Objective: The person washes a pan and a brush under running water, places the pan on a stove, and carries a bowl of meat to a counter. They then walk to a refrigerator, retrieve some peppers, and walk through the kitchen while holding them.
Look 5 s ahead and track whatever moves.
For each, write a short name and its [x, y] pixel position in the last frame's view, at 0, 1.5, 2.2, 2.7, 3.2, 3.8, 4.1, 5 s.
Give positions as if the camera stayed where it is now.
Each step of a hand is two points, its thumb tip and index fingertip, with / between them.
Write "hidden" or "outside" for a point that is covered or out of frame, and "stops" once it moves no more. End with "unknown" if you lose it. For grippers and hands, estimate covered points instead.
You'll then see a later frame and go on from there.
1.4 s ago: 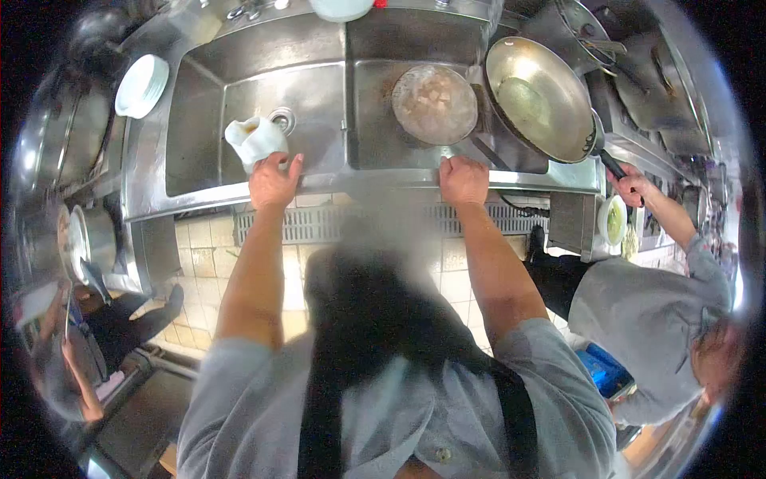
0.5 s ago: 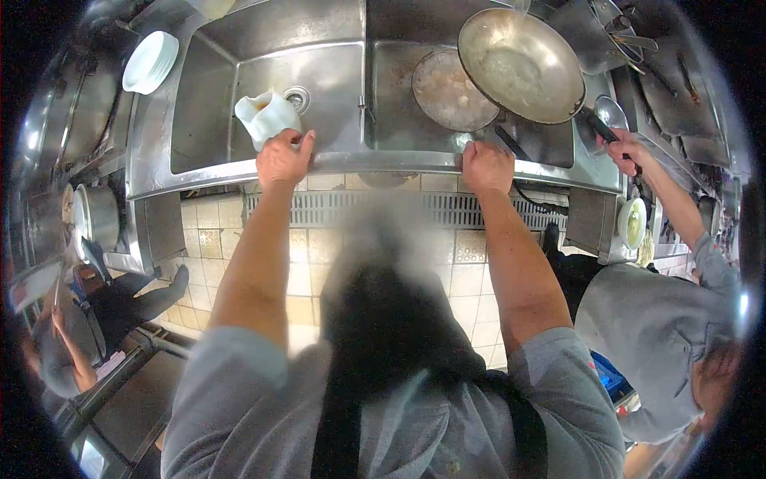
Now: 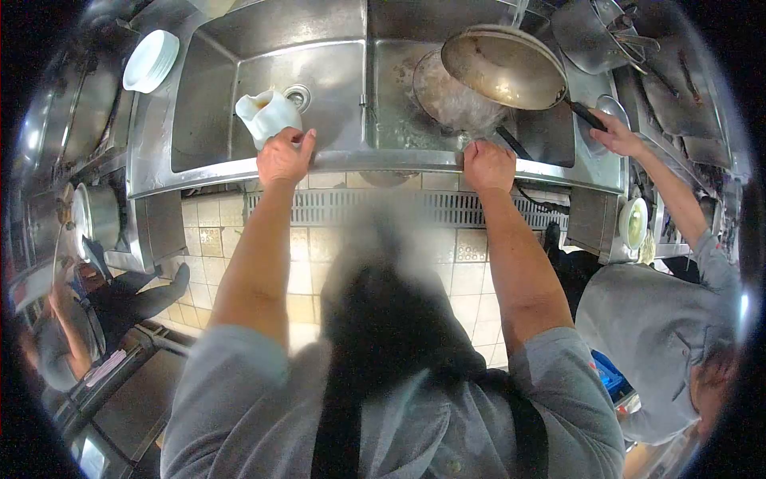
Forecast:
handful of meat pieces: [452, 92] [452, 92] [452, 92] [452, 92] [452, 92] [478, 85] [493, 66] [500, 50]
left hand: [313, 130]/[298, 135] [311, 131]/[297, 136] [313, 134]/[298, 132] [445, 98]/[438, 63] [450, 111]/[444, 90] [479, 74]/[474, 74] [490, 50]/[482, 48] [498, 34]/[495, 29]
right hand: [472, 141]/[478, 150] [472, 141]/[478, 149] [459, 143]/[479, 120] [473, 118]/[482, 83] [460, 123]/[462, 105] [483, 78]/[472, 81] [499, 61]/[498, 59] [514, 36]/[499, 35]

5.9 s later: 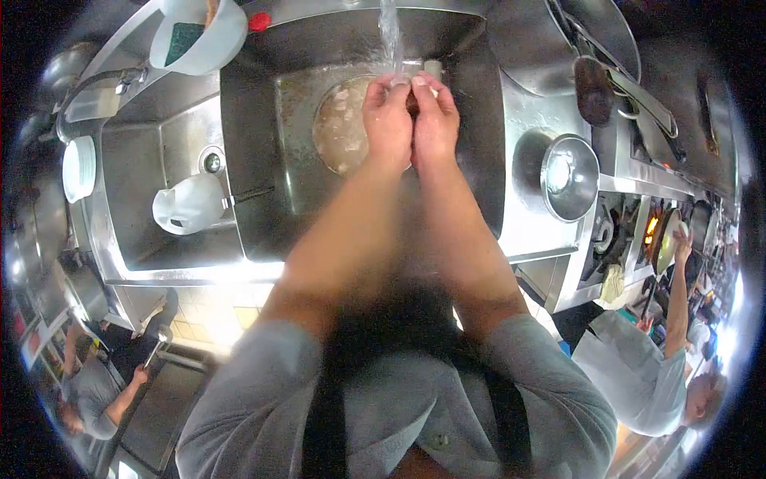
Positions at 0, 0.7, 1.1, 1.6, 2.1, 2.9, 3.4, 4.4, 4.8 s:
handful of meat pieces: [410, 98] [585, 177] [575, 176] [575, 176] [575, 176] [575, 176] [575, 176] hidden hidden
handful of meat pieces: hidden hidden hidden [362, 121] [367, 133] [410, 109] [406, 99] [582, 180] [582, 180]
left hand: [407, 80]/[398, 73] [588, 162]/[571, 138] [361, 142]/[355, 125] [347, 146]/[347, 137] [360, 117]/[359, 117] [401, 97]/[396, 87] [384, 76]/[387, 71] [560, 177]/[565, 155] [358, 138]/[350, 113]
right hand: [420, 80]/[421, 74] [609, 177]/[597, 159] [410, 138]/[420, 101] [380, 148]/[393, 118] [363, 117]/[362, 120] [412, 93]/[402, 91] [419, 82]/[411, 72] [603, 184]/[622, 182] [409, 141]/[421, 97]

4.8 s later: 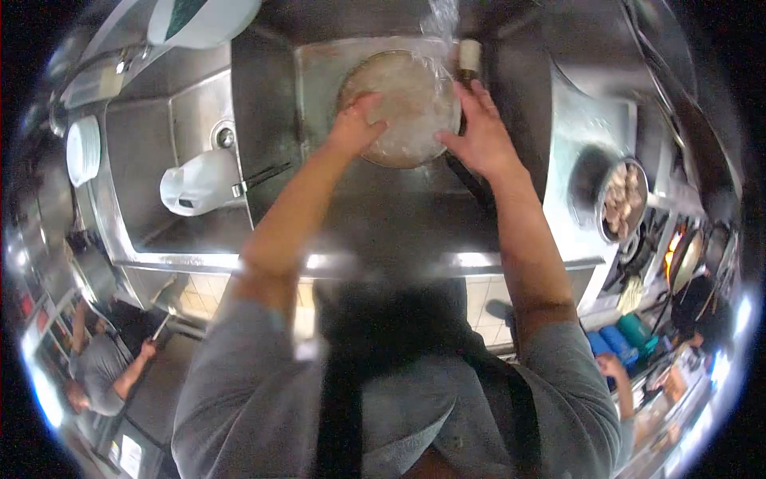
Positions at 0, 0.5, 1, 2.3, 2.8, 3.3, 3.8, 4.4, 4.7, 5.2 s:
handful of meat pieces: hidden hidden hidden [435, 102] [445, 116] [635, 212] [624, 200] stops
left hand: [386, 119]/[378, 91] [398, 112]/[379, 90] [390, 143]/[390, 120] [422, 78]/[422, 73] [440, 96]/[439, 94] [643, 234]/[648, 188] [384, 134]/[383, 113] [385, 130]/[386, 124] [392, 130]/[393, 129] [395, 131]/[394, 130]
right hand: [445, 129]/[462, 82] [393, 119]/[404, 86] [412, 145]/[409, 120] [444, 79]/[432, 76] [455, 97]/[450, 92] [634, 200]/[637, 185] [432, 135]/[437, 104] [406, 143]/[408, 140] [420, 139]/[423, 138] [401, 137]/[403, 135]

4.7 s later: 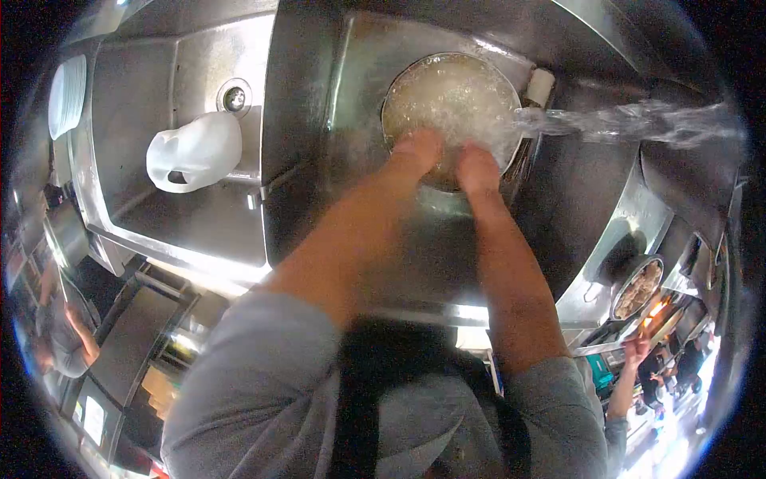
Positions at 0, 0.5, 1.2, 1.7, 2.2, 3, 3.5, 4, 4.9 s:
frying pan with black handle: [451, 120] [451, 120] [451, 120] [451, 120] [451, 120] [451, 120] [451, 120] [451, 120] [428, 104]
left hand: [437, 142]/[436, 139] [441, 145]/[439, 142] [471, 97]/[470, 91] [415, 93]/[414, 88] [502, 103]/[510, 103] [565, 146]/[567, 142] [662, 318]/[665, 297] [520, 116]/[519, 101] [423, 221]/[437, 226]
right hand: [463, 160]/[465, 158] [441, 149]/[443, 147] [503, 115]/[508, 106] [428, 158]/[432, 154] [513, 106]/[505, 102] [652, 271]/[657, 262] [643, 306]/[653, 297] [587, 214]/[589, 193] [447, 232]/[443, 237]

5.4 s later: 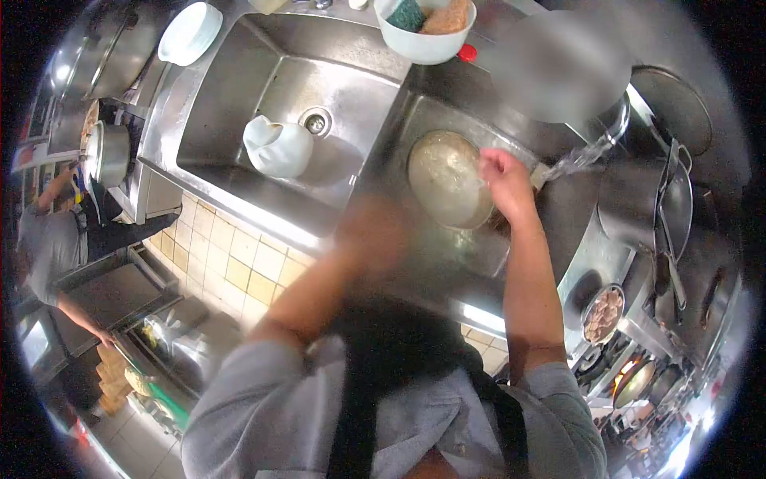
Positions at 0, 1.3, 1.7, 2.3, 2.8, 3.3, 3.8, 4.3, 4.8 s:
bamboo wok brush: [533, 188] [533, 188] [533, 188] [533, 188] [513, 201] [523, 245] [503, 288] [502, 285] [529, 267]
brown scouring pad: [446, 18] [458, 210] [459, 141] [473, 164] [461, 183] stops
right hand: [482, 160]/[482, 153] [454, 218]/[452, 209] [464, 155]/[463, 142] [472, 168]/[477, 157] [510, 158]/[517, 155] [515, 228]/[527, 213] [494, 281]/[504, 262] [500, 290]/[515, 277] [524, 269]/[533, 266]

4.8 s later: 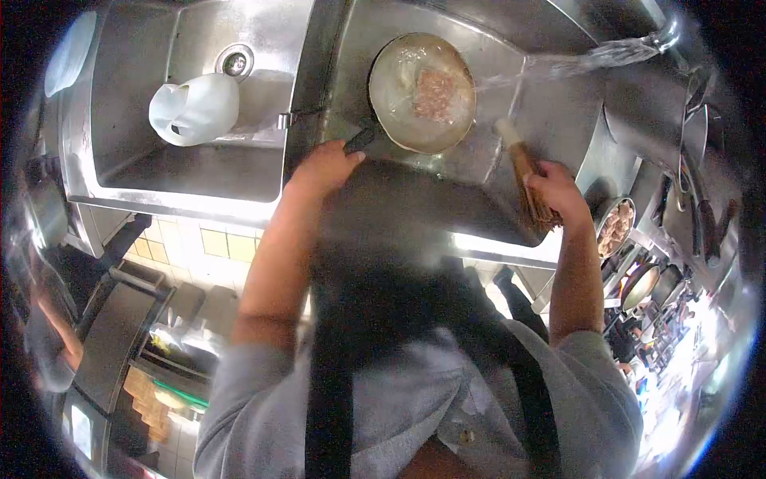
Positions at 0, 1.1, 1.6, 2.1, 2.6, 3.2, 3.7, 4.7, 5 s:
frying pan with black handle: [423, 93] [421, 92] [420, 92] [419, 90] [421, 95] [419, 94] [427, 93] [437, 54] [468, 54]
bamboo wok brush: [527, 175] [539, 55] stops
brown scouring pad: [434, 93] [434, 93] [430, 85] [391, 105] [402, 102] [413, 55] [419, 130] outside outside
left hand: [362, 151]/[341, 141] [359, 151]/[340, 144] [357, 151]/[337, 141] [368, 159]/[346, 141] [363, 152]/[344, 146] [366, 156]/[345, 146] [367, 154]/[346, 142] [392, 176]/[368, 137] [397, 184]/[387, 164]
right hand: [523, 180]/[532, 173] [549, 44]/[557, 45] [415, 89]/[421, 74] [393, 115]/[393, 89] [403, 132]/[403, 111] [406, 72]/[407, 46] [415, 111]/[413, 113] [581, 45]/[562, 36] [536, 58]/[525, 53]

